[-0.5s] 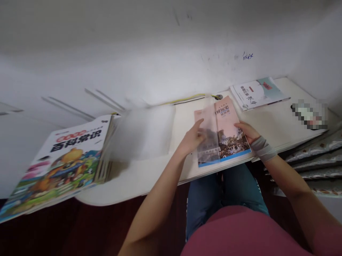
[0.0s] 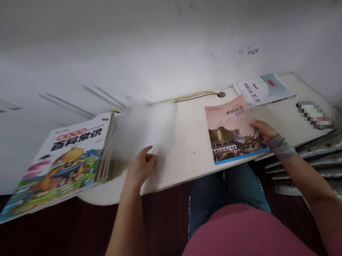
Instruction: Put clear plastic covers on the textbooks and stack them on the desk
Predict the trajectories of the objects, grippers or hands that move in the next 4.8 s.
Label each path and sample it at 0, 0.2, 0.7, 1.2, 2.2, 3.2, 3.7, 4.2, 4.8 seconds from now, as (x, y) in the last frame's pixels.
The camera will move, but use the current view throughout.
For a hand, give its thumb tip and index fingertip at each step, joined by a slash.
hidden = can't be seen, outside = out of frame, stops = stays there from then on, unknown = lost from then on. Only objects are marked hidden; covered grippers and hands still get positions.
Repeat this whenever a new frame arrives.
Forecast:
pink world history textbook: (235, 131) (236, 131) (233, 132) (231, 132) (232, 129) (230, 129) (229, 133) (222, 132) (222, 134)
clear plastic book cover: (192, 142) (195, 142) (186, 145) (186, 145) (186, 145) (186, 145) (191, 141) (174, 146) (173, 150)
left hand: (154, 157)/(152, 147) (171, 149)/(169, 137) (211, 147)/(210, 139) (210, 148)/(211, 140) (241, 152)/(238, 145) (248, 144)/(247, 149) (192, 160)/(189, 151) (177, 164)/(173, 156) (177, 163)/(173, 156)
right hand: (249, 126)/(244, 122) (250, 126)/(245, 121) (254, 123)/(254, 116) (252, 124)/(250, 116) (255, 122)/(251, 115) (264, 117)/(258, 112) (206, 156)/(202, 138) (194, 157)/(193, 142) (192, 162)/(191, 146)

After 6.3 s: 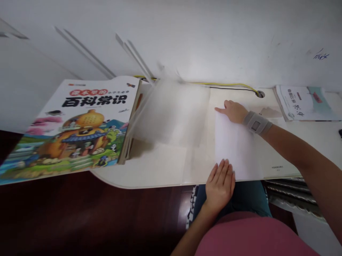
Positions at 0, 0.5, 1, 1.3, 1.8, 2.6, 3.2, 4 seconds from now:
pink world history textbook: (254, 141) (254, 141) (252, 139) (249, 139) (248, 140) (244, 140) stops
clear plastic book cover: (203, 142) (206, 144) (206, 144) (206, 144) (206, 144) (206, 144) (216, 144) (216, 143)
left hand: (232, 175)/(234, 166) (244, 173)/(245, 158) (255, 158)/(238, 141) (248, 157)/(233, 141) (248, 158)/(232, 141) (249, 157)/(229, 140) (247, 158)/(226, 142) (250, 154)/(232, 137)
right hand: (226, 111)/(216, 109) (251, 142)/(249, 126) (254, 138)/(249, 125) (253, 137)/(248, 125) stops

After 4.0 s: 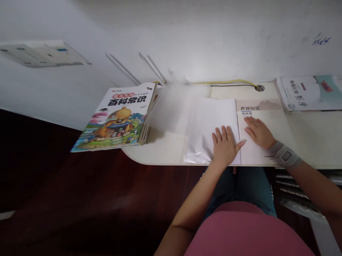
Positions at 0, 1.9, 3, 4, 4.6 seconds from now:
pink world history textbook: (238, 131) (268, 127) (253, 139) (246, 140) (250, 137)
clear plastic book cover: (209, 132) (271, 129) (257, 138) (249, 138) (252, 136)
left hand: (244, 144)/(228, 128) (252, 143)/(245, 119) (246, 110)/(237, 116) (239, 109)/(238, 108) (256, 125)/(246, 114)
right hand: (246, 129)/(243, 119) (273, 158)/(270, 150) (287, 122)/(281, 120) (275, 115)/(274, 106) (275, 111)/(275, 101)

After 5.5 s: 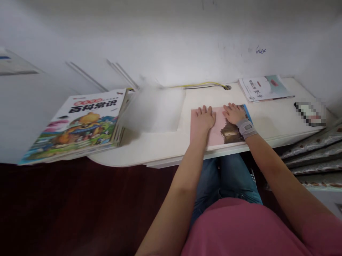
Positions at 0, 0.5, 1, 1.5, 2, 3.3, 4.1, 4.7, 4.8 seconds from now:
pink world history textbook: (222, 127) (222, 126) (221, 125) (220, 122) (217, 116) (222, 129) (221, 127) (223, 129) (223, 129)
clear plastic book cover: (222, 127) (222, 126) (221, 123) (220, 122) (217, 116) (222, 129) (221, 127) (223, 129) (223, 129)
left hand: (213, 113)/(209, 107) (197, 113)/(190, 107) (193, 108)/(186, 100) (194, 107)/(193, 108) (189, 105)/(188, 107) (227, 114)/(219, 108) (225, 114)/(219, 107) (204, 106)/(200, 109) (205, 105)/(201, 109)
right hand: (224, 112)/(224, 106) (231, 109)/(229, 106) (231, 109)/(229, 107) (232, 106)/(231, 105) (240, 97)/(243, 105) (238, 105)/(243, 108) (231, 116)/(235, 107) (237, 114)/(240, 106) (237, 114)/(240, 106)

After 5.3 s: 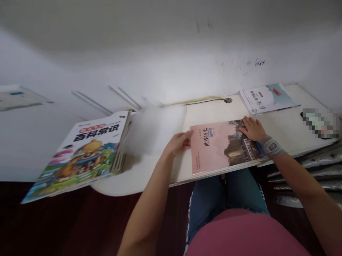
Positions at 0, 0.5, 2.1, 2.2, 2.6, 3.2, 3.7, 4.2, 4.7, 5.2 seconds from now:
pink world history textbook: (226, 145) (224, 146) (234, 100) (254, 92) (266, 95) (269, 98) stops
clear plastic book cover: (226, 145) (224, 146) (234, 100) (254, 92) (266, 95) (269, 98) stops
clear plastic book cover: hidden hidden hidden hidden hidden hidden (153, 129) (154, 132) (172, 111) (192, 121)
left hand: (194, 132)/(194, 138) (198, 150)/(195, 150) (204, 120)/(201, 111) (225, 109)/(225, 101) (248, 101)/(249, 95) (241, 98)/(241, 91) (174, 139)/(169, 135) (163, 140)/(167, 144) (209, 125)/(212, 121) (157, 158)/(161, 150)
right hand: (240, 128)/(242, 119) (239, 128)/(241, 119) (241, 126)/(240, 122) (241, 126)/(240, 122) (240, 126)/(240, 122) (242, 126)/(240, 122) (245, 126)/(243, 121) (246, 125)/(245, 121) (209, 153)/(222, 132) (261, 136)/(256, 131)

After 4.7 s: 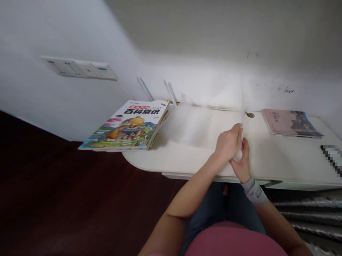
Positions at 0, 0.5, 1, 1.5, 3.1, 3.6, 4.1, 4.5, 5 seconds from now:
clear plastic book cover: (214, 110) (226, 122) (233, 147) (228, 144) stops
encyclopedia book with cartoon front and white back: (130, 124) (130, 124) (130, 124) (130, 124) (132, 94) (229, 144) (223, 149) (205, 144) (204, 143)
left hand: (241, 129)/(242, 127) (188, 145)/(191, 140) (188, 155)/(188, 152) (158, 135)/(155, 127) (119, 104)/(114, 93) (214, 133)/(215, 127) (205, 145)/(206, 139) (186, 143)/(186, 136) (184, 145)/(182, 142)
right hand: (229, 155)/(245, 140) (280, 154)/(276, 147) (271, 169)/(268, 160) (256, 166)/(257, 158) stops

